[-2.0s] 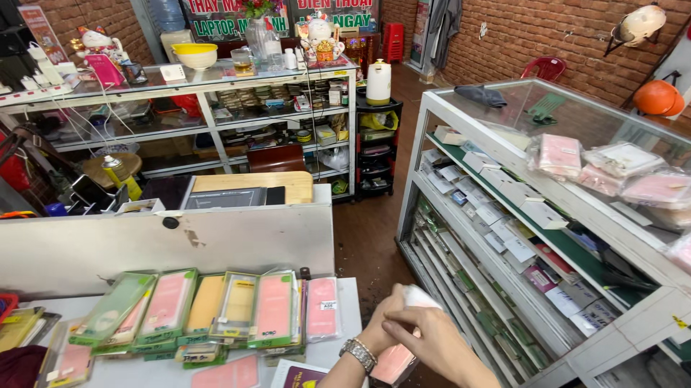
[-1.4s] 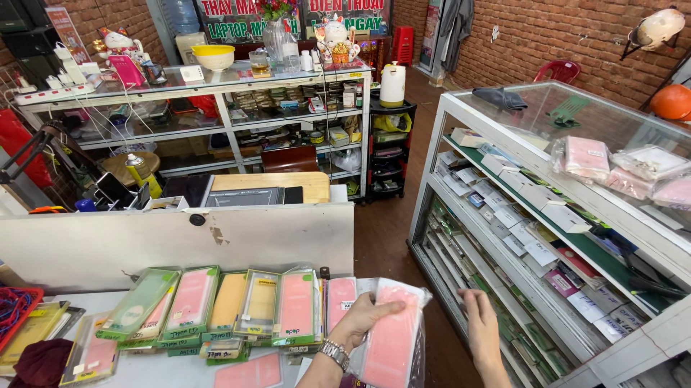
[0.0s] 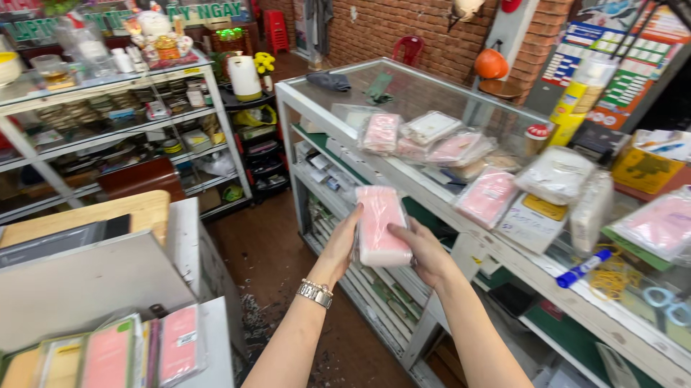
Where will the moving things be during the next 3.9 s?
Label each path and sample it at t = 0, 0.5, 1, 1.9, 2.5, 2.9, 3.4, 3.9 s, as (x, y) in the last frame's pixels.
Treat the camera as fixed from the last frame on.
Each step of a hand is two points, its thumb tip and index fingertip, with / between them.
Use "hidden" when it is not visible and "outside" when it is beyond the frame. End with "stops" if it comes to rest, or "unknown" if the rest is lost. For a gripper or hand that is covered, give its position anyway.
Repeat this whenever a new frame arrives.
plastic-wrapped bundle of pink phone cases: (381, 225) (482, 143) (493, 146) hidden hidden hidden hidden hidden
left hand: (361, 209)/(374, 213) (461, 157)/(454, 152) (429, 173)/(425, 170) (213, 306)/(220, 298) outside outside outside outside
right hand: (391, 228)/(389, 215) (487, 143)/(504, 138) (486, 156)/(487, 151) (241, 294)/(238, 287) outside outside (4, 376)/(21, 370) (16, 363)/(22, 367)

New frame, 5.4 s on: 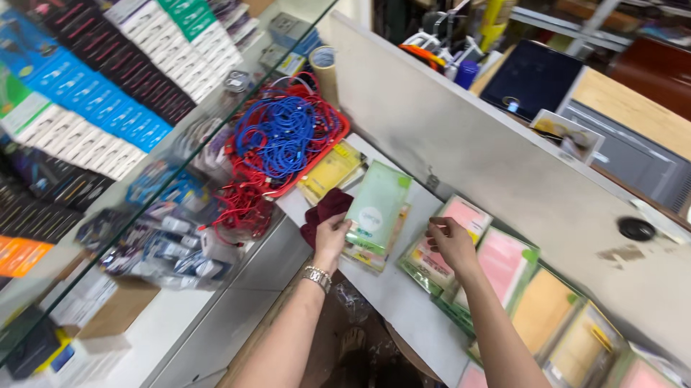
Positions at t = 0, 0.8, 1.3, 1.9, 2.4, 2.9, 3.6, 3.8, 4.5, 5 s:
boxed green phone case: (377, 207) (401, 182) (392, 194) (393, 191) (384, 208) (367, 216) stops
pink phone case in yellow-trimmed box: (373, 253) (374, 224) (335, 225) (318, 220) (323, 229) (355, 234) (362, 234) (369, 239) (412, 237) (483, 292)
left hand: (351, 221)/(352, 215) (357, 237)/(356, 242) (312, 244)/(319, 250) (295, 245)/(304, 249) (299, 257)/(307, 259) (325, 250)/(332, 262) (336, 256)/(342, 267) (348, 262)/(354, 272) (375, 253)/(379, 249) (435, 292)/(433, 290)
right hand: (429, 226)/(431, 222) (418, 188)/(411, 193) (408, 205)/(404, 201) (411, 214)/(412, 204) (389, 222)/(403, 210) (383, 231)/(374, 231) (386, 223)/(381, 221) (386, 224)/(384, 222) (437, 253)/(431, 240) (508, 310)/(498, 293)

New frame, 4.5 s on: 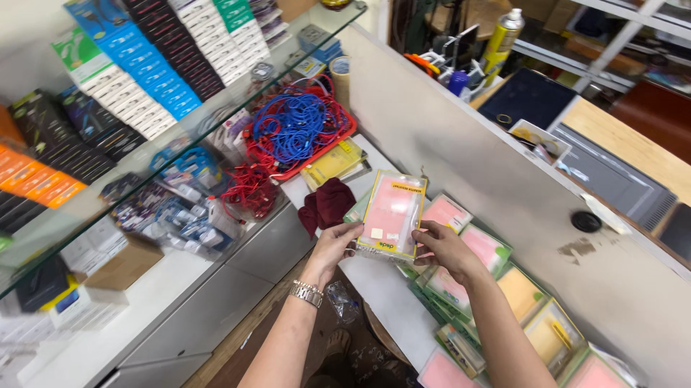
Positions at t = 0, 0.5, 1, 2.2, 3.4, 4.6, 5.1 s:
pink phone case in yellow-trimmed box: (392, 216) (443, 262) (529, 343) outside outside outside outside
left hand: (360, 229)/(364, 229) (407, 266)/(407, 267) (486, 334)/(482, 330) outside outside outside outside
right hand: (414, 234)/(412, 227) (468, 286)/(465, 276) (555, 384)/(552, 369) outside outside outside outside

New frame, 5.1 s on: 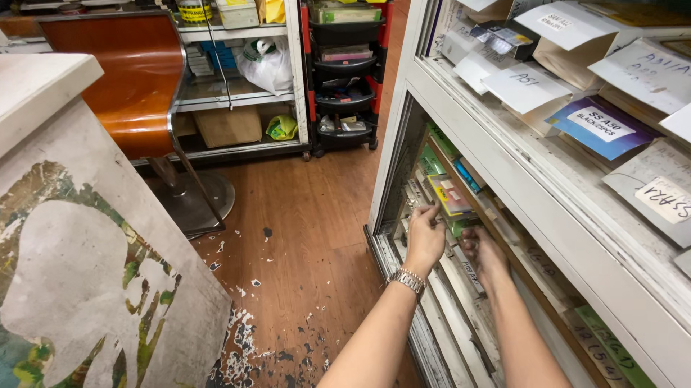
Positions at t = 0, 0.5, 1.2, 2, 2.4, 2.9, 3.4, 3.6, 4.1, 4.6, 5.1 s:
left hand: (441, 224)/(439, 203) (469, 241)/(464, 206) (459, 246)/(459, 220) (389, 227)/(392, 221) (338, 187)/(346, 193) unknown
right hand: (477, 227)/(469, 228) (482, 232)/(475, 232) (470, 239)/(483, 226) (424, 232)/(419, 224) (363, 182)/(357, 176) unknown

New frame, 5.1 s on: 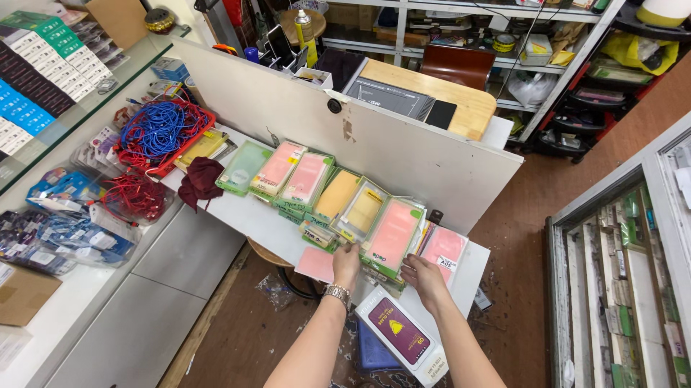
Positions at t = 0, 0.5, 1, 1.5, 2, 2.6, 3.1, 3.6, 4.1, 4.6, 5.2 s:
salmon-pink phone case in green-trimmed box: (393, 236) (407, 231) (437, 254) (440, 248) stops
stack of boxed cases with pink Super Slim box on top: (278, 168) (278, 168) (278, 168) (278, 168) (278, 168) (278, 168) (274, 167) (273, 170) (263, 169) (236, 140) (222, 138)
clear phone case in yellow-trimmed box: hidden hidden hidden hidden hidden hidden hidden hidden hidden (213, 123) (231, 136)
left hand: (358, 243)/(358, 246) (382, 239)/(383, 240) (393, 262)/(396, 262) (360, 251)/(365, 249) (253, 226)/(262, 225) (233, 184)/(237, 182) (255, 158)/(254, 162) (269, 162)/(273, 176) (255, 155)/(264, 165) (222, 128)/(240, 139) (206, 126)/(223, 135)
right hand: (413, 257)/(407, 255) (424, 252)/(422, 247) (437, 274)/(450, 272) (375, 234)/(374, 225) (283, 213)/(286, 208) (288, 185)/(290, 187) (279, 164)/(280, 174) (274, 162)/(281, 171) (269, 158)/(276, 167) (261, 147)/(274, 149) (278, 156)/(288, 155)

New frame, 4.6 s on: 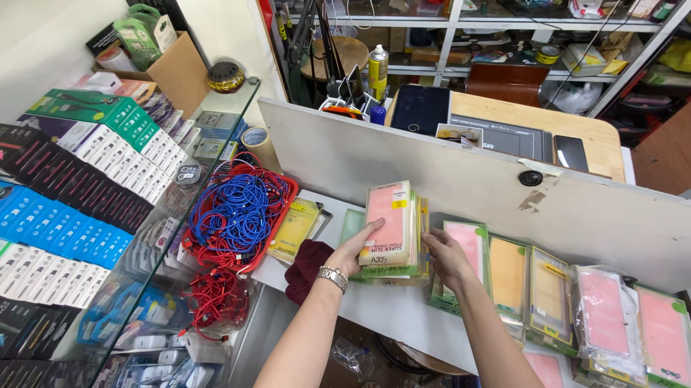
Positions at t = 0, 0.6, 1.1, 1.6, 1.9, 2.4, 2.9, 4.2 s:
stack of boxed cases with pink Super Slim box on top: (388, 228) (369, 229) (380, 234) (382, 223) (354, 228) (354, 228) (360, 227) (386, 240)
clear phone case in yellow-trimmed box: (422, 235) (428, 241) (425, 268) stops
pink phone case in yellow-trimmed box with handwriting: hidden hidden hidden (419, 220) (418, 218) (417, 218) (424, 219) (460, 243)
left hand: (381, 220)/(392, 226) (358, 221)/(368, 224) (370, 224)/(378, 226) (375, 213)/(383, 215) (345, 221)/(351, 221) (346, 221)/(352, 221) (351, 220)/(358, 220) (365, 231)/(375, 229)
right hand: (425, 234)/(425, 228) (445, 241)/(444, 234) (417, 231)/(414, 229) (418, 206)/(409, 205) (428, 201)/(417, 200) (427, 199)/(415, 206) (434, 199)/(421, 207) (475, 223)/(461, 229)

